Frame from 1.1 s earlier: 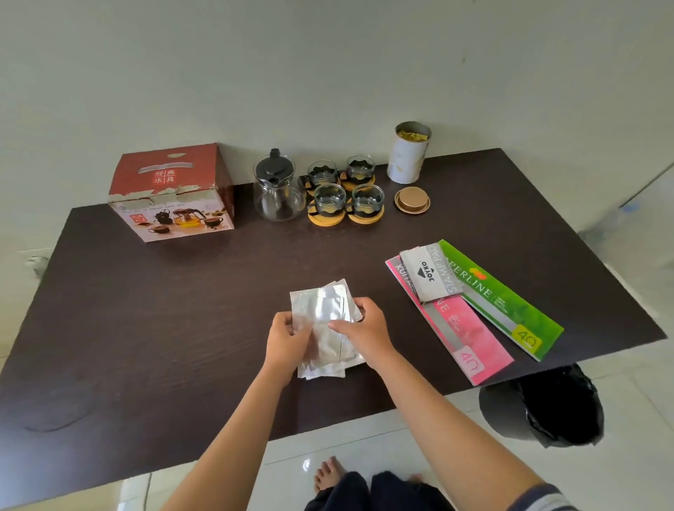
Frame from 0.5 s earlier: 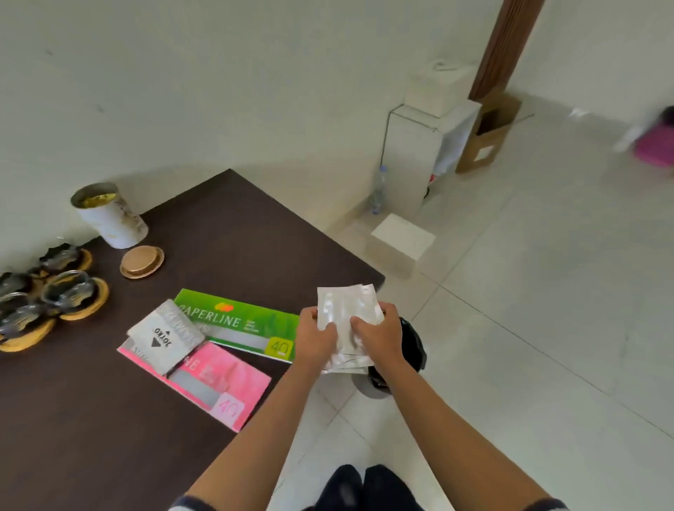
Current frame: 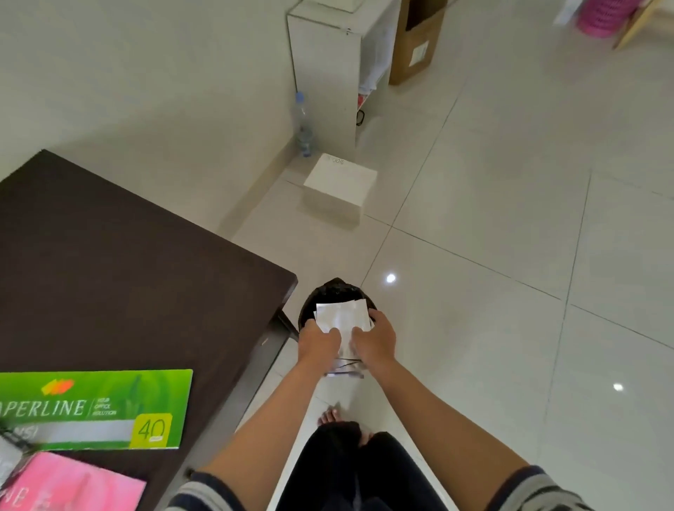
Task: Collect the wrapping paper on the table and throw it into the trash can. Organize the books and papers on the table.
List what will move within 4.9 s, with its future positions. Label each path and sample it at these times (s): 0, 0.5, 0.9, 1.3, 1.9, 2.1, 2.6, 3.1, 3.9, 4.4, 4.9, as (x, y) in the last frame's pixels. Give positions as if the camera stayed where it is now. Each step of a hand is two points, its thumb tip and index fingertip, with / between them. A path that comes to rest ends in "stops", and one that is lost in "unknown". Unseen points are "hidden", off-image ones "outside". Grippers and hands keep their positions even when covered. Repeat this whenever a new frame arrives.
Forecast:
green Paperline booklet: (79, 409) (79, 409) (79, 409) (79, 409) (79, 409) (95, 409) (96, 403) (97, 403) (72, 466) (61, 477) (59, 480)
pink Paperline booklet: (58, 488) (58, 488) (58, 488) (58, 488) (58, 488) (59, 485) (66, 480) (65, 483) outside hidden hidden
gray Joyko stamp pad box: (8, 457) (8, 457) (8, 457) (8, 457) (8, 457) (8, 457) (8, 457) (8, 457) outside outside outside
left hand: (332, 333)/(325, 326) (333, 319)/(310, 309) (332, 315)/(317, 305) (243, 347)/(236, 336) outside outside (37, 487)/outside (33, 494)/outside (29, 499)/outside outside outside
right hand: (360, 330)/(364, 311) (356, 318)/(369, 307) (354, 302)/(357, 291) (283, 301)/(275, 293) (77, 411)/(86, 381) (78, 437)/(83, 378) (65, 440)/(77, 368) (61, 404)/(38, 393) (44, 435)/(35, 440) outside (18, 453)/(19, 436)

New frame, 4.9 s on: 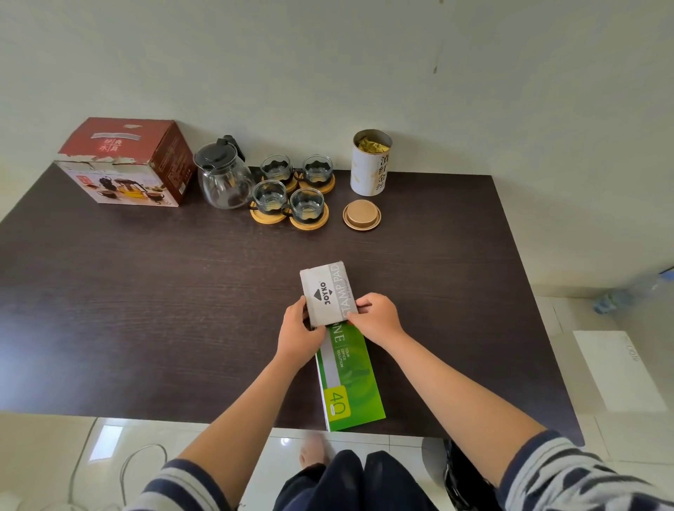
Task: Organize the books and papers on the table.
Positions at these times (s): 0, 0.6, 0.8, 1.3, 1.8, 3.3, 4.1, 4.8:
green Paperline booklet: (345, 350) (341, 347) (341, 348) (340, 343) (339, 342) (339, 345) (376, 299) (432, 216)
gray Joyko stamp pad box: (329, 294) (329, 292) (329, 294) (328, 289) (328, 289) (328, 293) (367, 250) (427, 181)
left hand: (326, 326)/(318, 297) (344, 394)/(325, 372) (362, 422)/(333, 383) (341, 420)/(324, 391) (334, 424)/(328, 400) (312, 296)/(307, 293) (356, 245)/(349, 240) (420, 172)/(417, 176)
right hand: (349, 316)/(353, 307) (367, 412)/(367, 369) (368, 425)/(366, 380) (368, 415)/(368, 379) (370, 416)/(370, 391) (341, 288)/(344, 288) (382, 248)/(385, 246) (442, 175)/(442, 177)

